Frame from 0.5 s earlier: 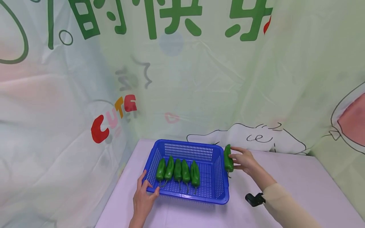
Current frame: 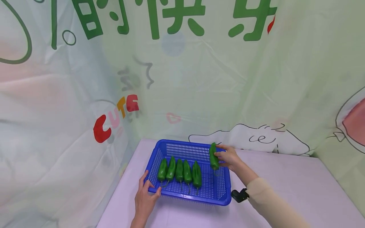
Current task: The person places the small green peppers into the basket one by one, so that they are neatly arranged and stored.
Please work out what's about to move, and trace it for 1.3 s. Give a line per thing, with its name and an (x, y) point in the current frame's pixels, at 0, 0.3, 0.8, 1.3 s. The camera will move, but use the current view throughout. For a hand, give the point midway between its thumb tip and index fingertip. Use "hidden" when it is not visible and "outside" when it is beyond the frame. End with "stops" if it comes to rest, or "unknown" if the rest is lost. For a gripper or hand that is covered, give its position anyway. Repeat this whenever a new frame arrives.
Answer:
small green pepper: (214, 157) (207, 158) (203, 165) hidden
right hand: (224, 150) (217, 152) (214, 158) unknown

